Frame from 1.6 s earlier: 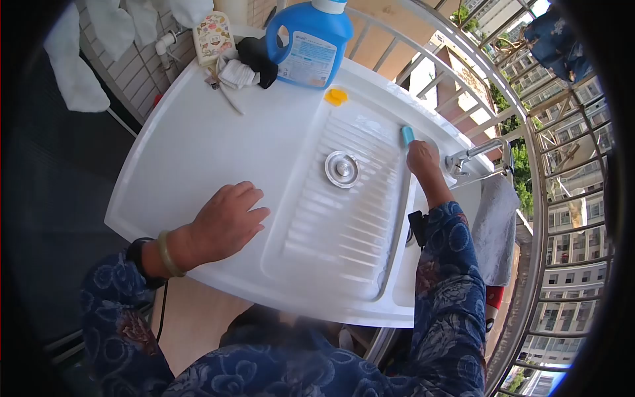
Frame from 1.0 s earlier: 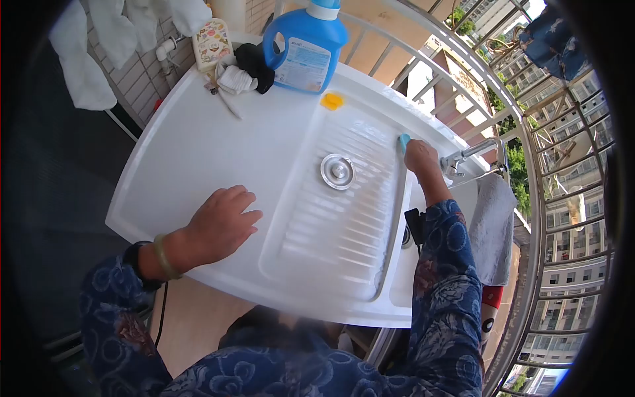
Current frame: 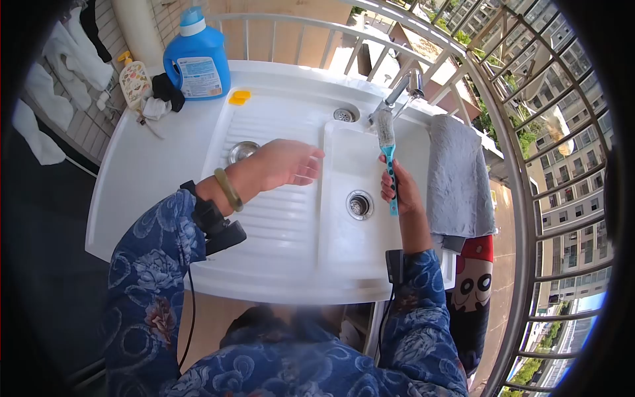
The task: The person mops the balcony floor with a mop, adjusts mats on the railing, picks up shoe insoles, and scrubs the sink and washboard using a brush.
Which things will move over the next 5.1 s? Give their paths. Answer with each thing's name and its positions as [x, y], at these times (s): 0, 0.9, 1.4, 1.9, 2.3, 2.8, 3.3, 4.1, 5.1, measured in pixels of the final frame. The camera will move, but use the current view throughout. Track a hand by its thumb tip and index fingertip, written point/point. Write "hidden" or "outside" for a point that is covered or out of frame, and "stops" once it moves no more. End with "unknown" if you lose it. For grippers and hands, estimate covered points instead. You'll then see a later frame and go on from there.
turquoise scrub brush: [389, 157] [339, 205] [359, 181] [336, 230] [339, 194] [187, 184] [134, 178] [114, 150] [113, 181]
left hand: [312, 148]/[320, 157] [340, 242]/[332, 243] [310, 283]/[308, 284] [261, 288]/[259, 290] [122, 211]/[121, 210] [135, 129]/[136, 130] [139, 121]/[142, 120] [91, 236]/[88, 231] [75, 280]/[78, 274]
right hand: [394, 160]/[380, 159] [347, 215]/[347, 212] [367, 185]/[356, 181] [338, 228]/[333, 228] [347, 199]/[341, 192] [197, 190]/[193, 179] [145, 178]/[140, 172] [119, 152]/[119, 148] [120, 182]/[115, 174]

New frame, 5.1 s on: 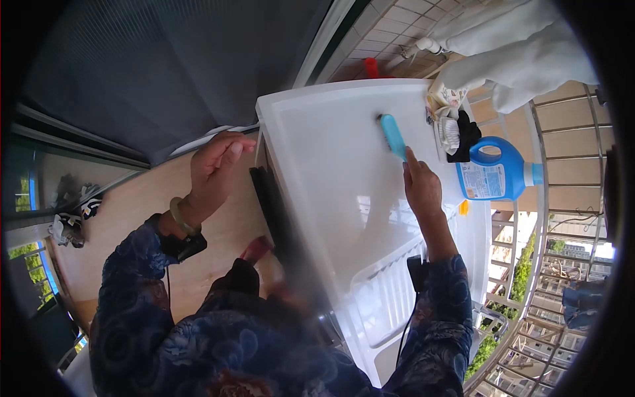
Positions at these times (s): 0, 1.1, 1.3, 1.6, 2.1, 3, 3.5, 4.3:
turquoise scrub brush: [399, 148] [323, 125] [345, 188] [421, 311] [413, 157] [375, 173] [432, 122] [397, 350]
left hand: [238, 146]/[250, 144] [178, 217]/[188, 217] [188, 227]/[199, 228] [220, 255]/[229, 255] [225, 253]/[233, 254] [230, 232]/[237, 234] [231, 226]/[239, 229] [293, 291]/[296, 289]
right hand: [406, 167]/[409, 151] [347, 131]/[330, 116] [370, 192]/[350, 176] [436, 310]/[427, 301] [424, 170]/[420, 153] [393, 185]/[384, 168] [441, 134]/[441, 122] [402, 355]/[400, 348]

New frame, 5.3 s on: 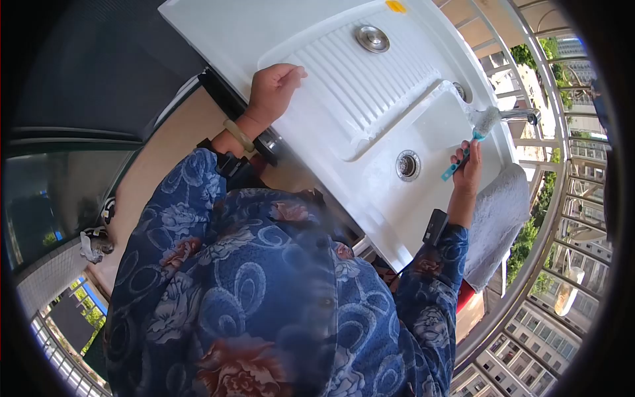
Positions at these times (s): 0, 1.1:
turquoise scrub brush: [470, 146] [443, 81]
left hand: [300, 71]/[303, 76] [294, 69]/[286, 79]
right hand: [472, 139]/[469, 137] [452, 81]/[458, 85]

